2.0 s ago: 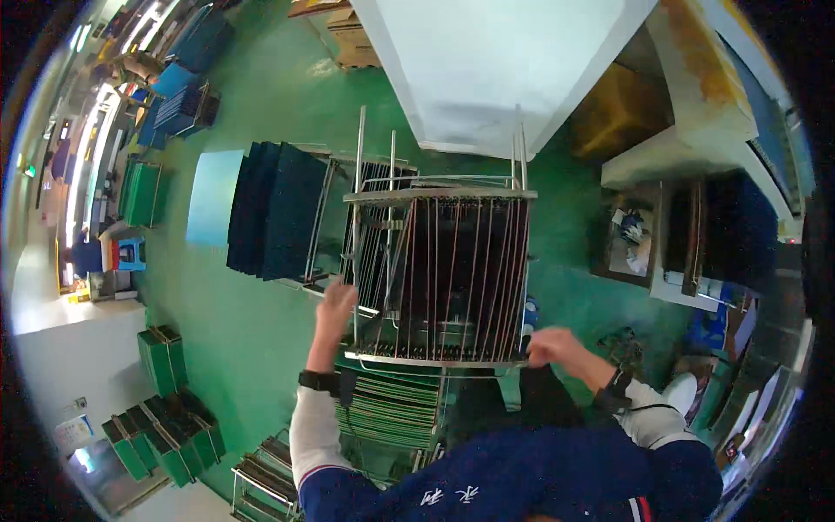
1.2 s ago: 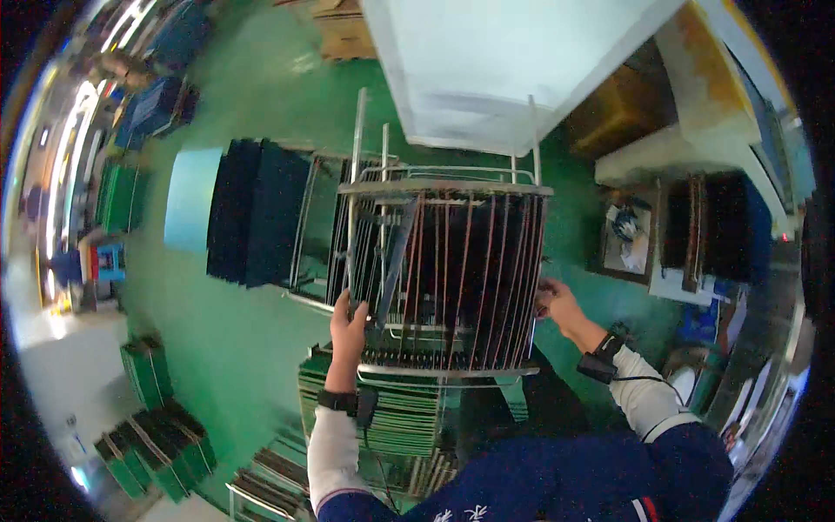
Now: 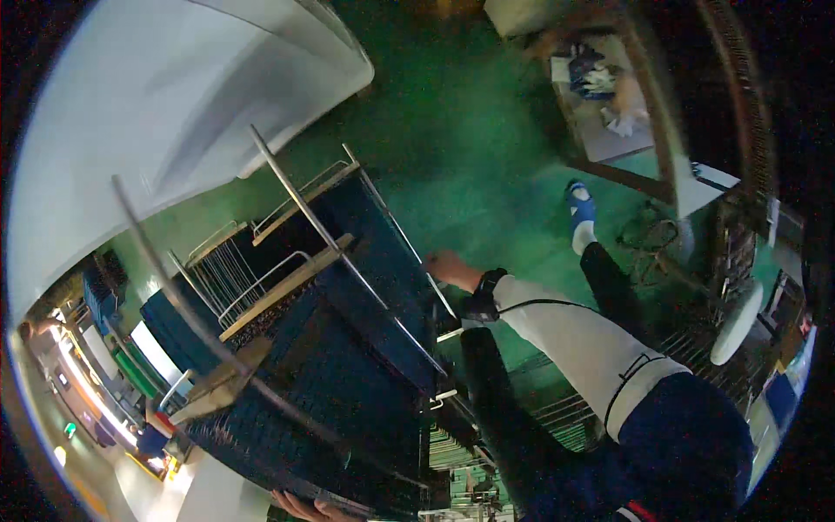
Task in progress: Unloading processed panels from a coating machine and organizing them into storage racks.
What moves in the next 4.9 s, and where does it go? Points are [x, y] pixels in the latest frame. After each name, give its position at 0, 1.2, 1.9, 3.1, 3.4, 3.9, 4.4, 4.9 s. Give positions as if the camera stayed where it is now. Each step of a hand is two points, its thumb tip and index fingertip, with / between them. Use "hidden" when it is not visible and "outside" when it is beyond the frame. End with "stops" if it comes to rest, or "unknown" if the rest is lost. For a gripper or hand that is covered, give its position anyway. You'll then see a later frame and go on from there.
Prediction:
stack of metal racks with dark blue panels: [326, 378] [351, 371] [359, 377] [399, 425] stops
right hand: [426, 272]/[423, 263] [460, 240]/[455, 227] [512, 222]/[512, 215] unknown

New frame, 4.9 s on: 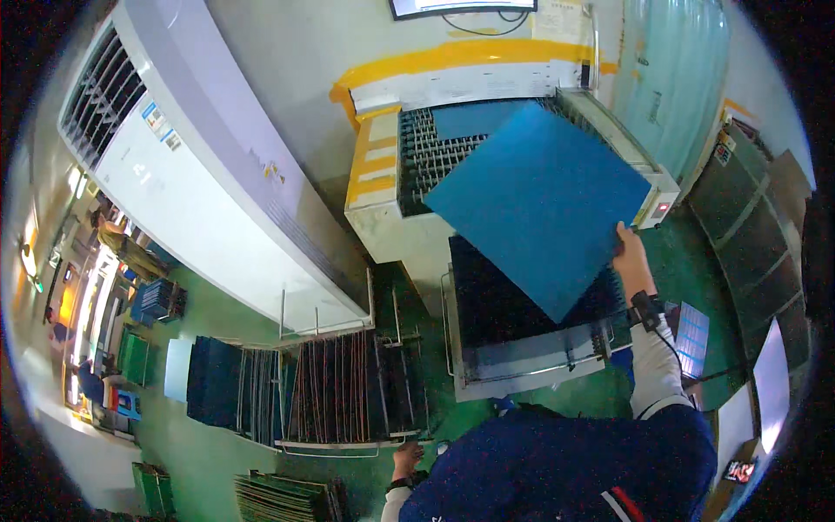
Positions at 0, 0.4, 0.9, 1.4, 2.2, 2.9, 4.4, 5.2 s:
blue flat panel: [539, 206] [539, 177] [537, 163] [541, 157] [538, 153] [507, 162] [490, 155] [490, 155]
left hand: [409, 443]/[415, 441] [422, 456]/[421, 457] [422, 442]/[425, 444] [427, 443]/[426, 445] [432, 453]/[432, 453] [443, 460]/[447, 461] [410, 480]/[410, 483] [431, 510]/[441, 504]
right hand: [621, 218]/[614, 224] [570, 225]/[567, 230] [559, 218]/[555, 226] [561, 214]/[557, 224] [554, 210]/[550, 218] [554, 199]/[549, 209] [551, 354]/[542, 329] [552, 334]/[554, 324]

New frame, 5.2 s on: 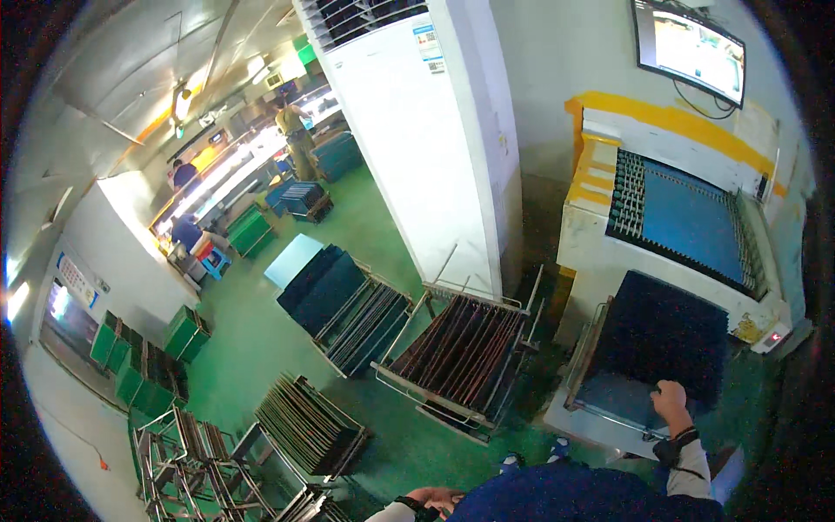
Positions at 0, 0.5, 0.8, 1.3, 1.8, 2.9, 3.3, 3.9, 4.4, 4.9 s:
blue flat panel: hidden hidden hidden hidden hidden hidden hidden hidden [645, 382] [667, 360]
left hand: [457, 499]/[467, 499] [439, 498]/[447, 498] [461, 505]/[474, 493] [458, 486]/[463, 487] [469, 483]/[471, 486] [471, 488]/[481, 481] [467, 485]/[475, 481] [475, 491]/[478, 493] [491, 489]/[497, 488] [513, 491]/[530, 478]
right hand: [654, 396]/[660, 389] [649, 395]/[657, 387] [651, 392]/[659, 388] [651, 390]/[659, 386] [651, 387]/[661, 382] [650, 389]/[659, 385] [650, 390]/[659, 387] [649, 391]/[657, 387] [646, 393]/[654, 391] [710, 358]/[716, 347]

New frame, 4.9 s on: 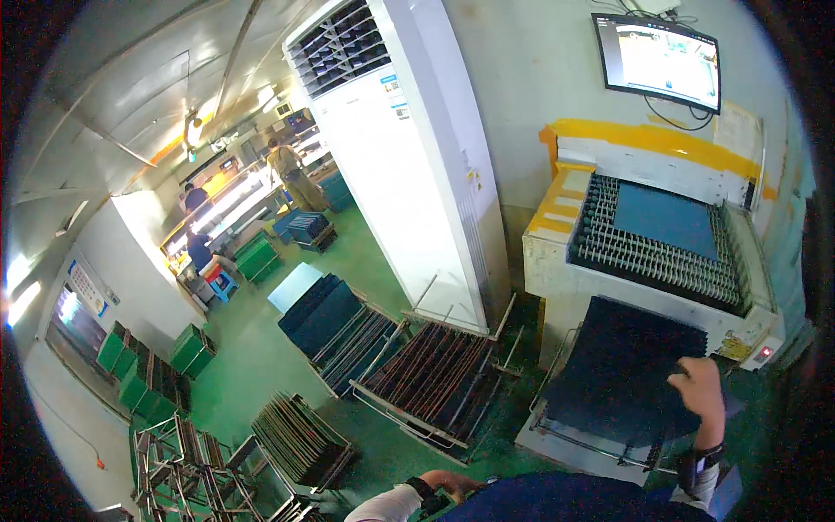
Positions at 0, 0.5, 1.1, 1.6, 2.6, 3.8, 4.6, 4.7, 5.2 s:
blue flat panel: [624, 385] [669, 278] [667, 311] [668, 317] [677, 285] [670, 284] [670, 277] stops
left hand: [460, 502]/[481, 493] [476, 497]/[495, 491] [479, 491]/[492, 486] [477, 493]/[493, 484] [477, 502]/[497, 486] outside/[509, 507] outside/[508, 513] outside/[508, 512] outside/[509, 507]
right hand: [673, 384]/[681, 371] [725, 345]/[721, 334] [693, 365]/[688, 367] [679, 371]/[675, 372] [678, 335]/[672, 340] [683, 318]/[678, 323] [683, 313]/[678, 317] [682, 312]/[677, 316] [675, 309]/[665, 316]

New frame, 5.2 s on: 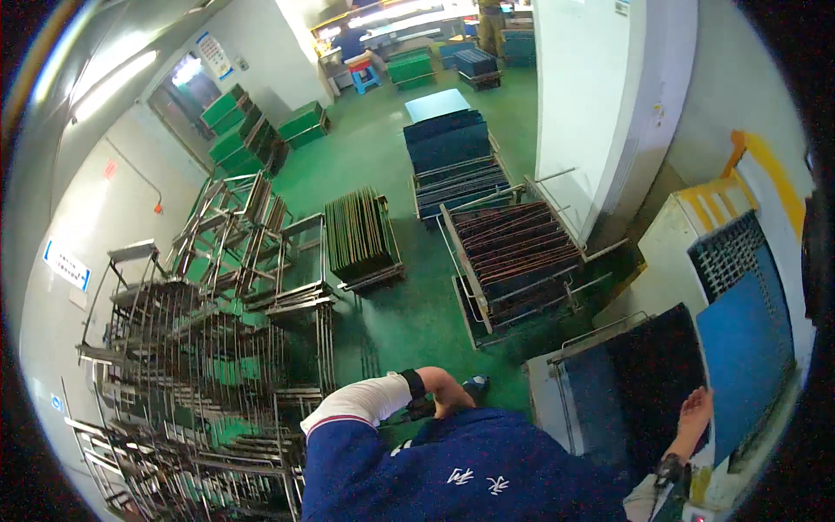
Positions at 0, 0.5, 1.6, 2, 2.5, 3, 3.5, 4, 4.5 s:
metal rack of green panels: [361, 238] [361, 238] [361, 238] [361, 238] [361, 241] [361, 256] [362, 301] [364, 309] [364, 309]
blue flat panel: [740, 359] [758, 343] stops
left hand: [430, 419]/[472, 412] [419, 409]/[447, 403] [370, 300]/[367, 298] [384, 295]/[378, 284] [386, 294]/[378, 285] [387, 325]/[383, 316] [390, 412]/[389, 413] [376, 448]/[377, 447] [392, 385]/[394, 384]
right hand: [714, 390]/[704, 387] [670, 374]/[675, 369] [458, 260]/[466, 229] [460, 261]/[471, 234] [458, 261]/[477, 234] [457, 259]/[470, 233] [454, 260]/[469, 232] [455, 260]/[461, 229] [454, 265]/[463, 237]

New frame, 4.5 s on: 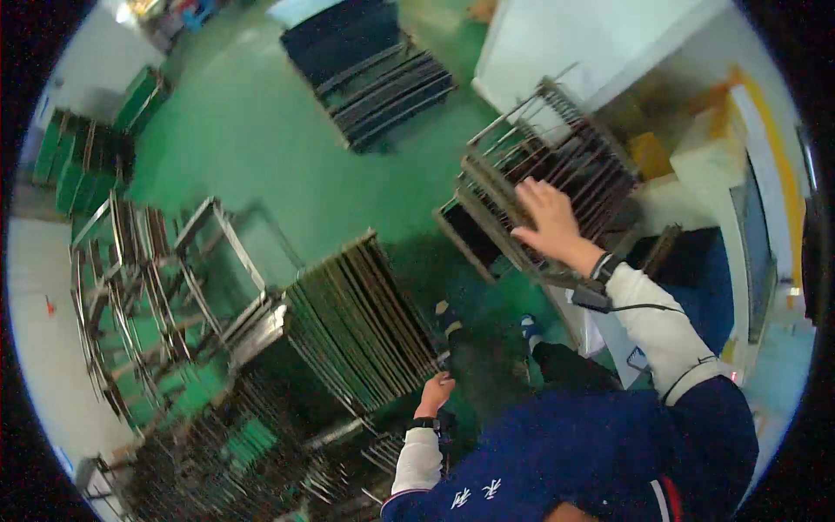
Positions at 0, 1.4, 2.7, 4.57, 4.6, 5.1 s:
left hand: [453, 381]/[447, 374] [530, 349]/[525, 344] [561, 279]/[560, 279] [616, 315]/[621, 318] [616, 315]/[620, 318] [602, 296]/[603, 303]
right hand: [520, 232]/[523, 188] [672, 329]/[672, 334] [679, 331]/[676, 334] [724, 320]/[721, 319] stops

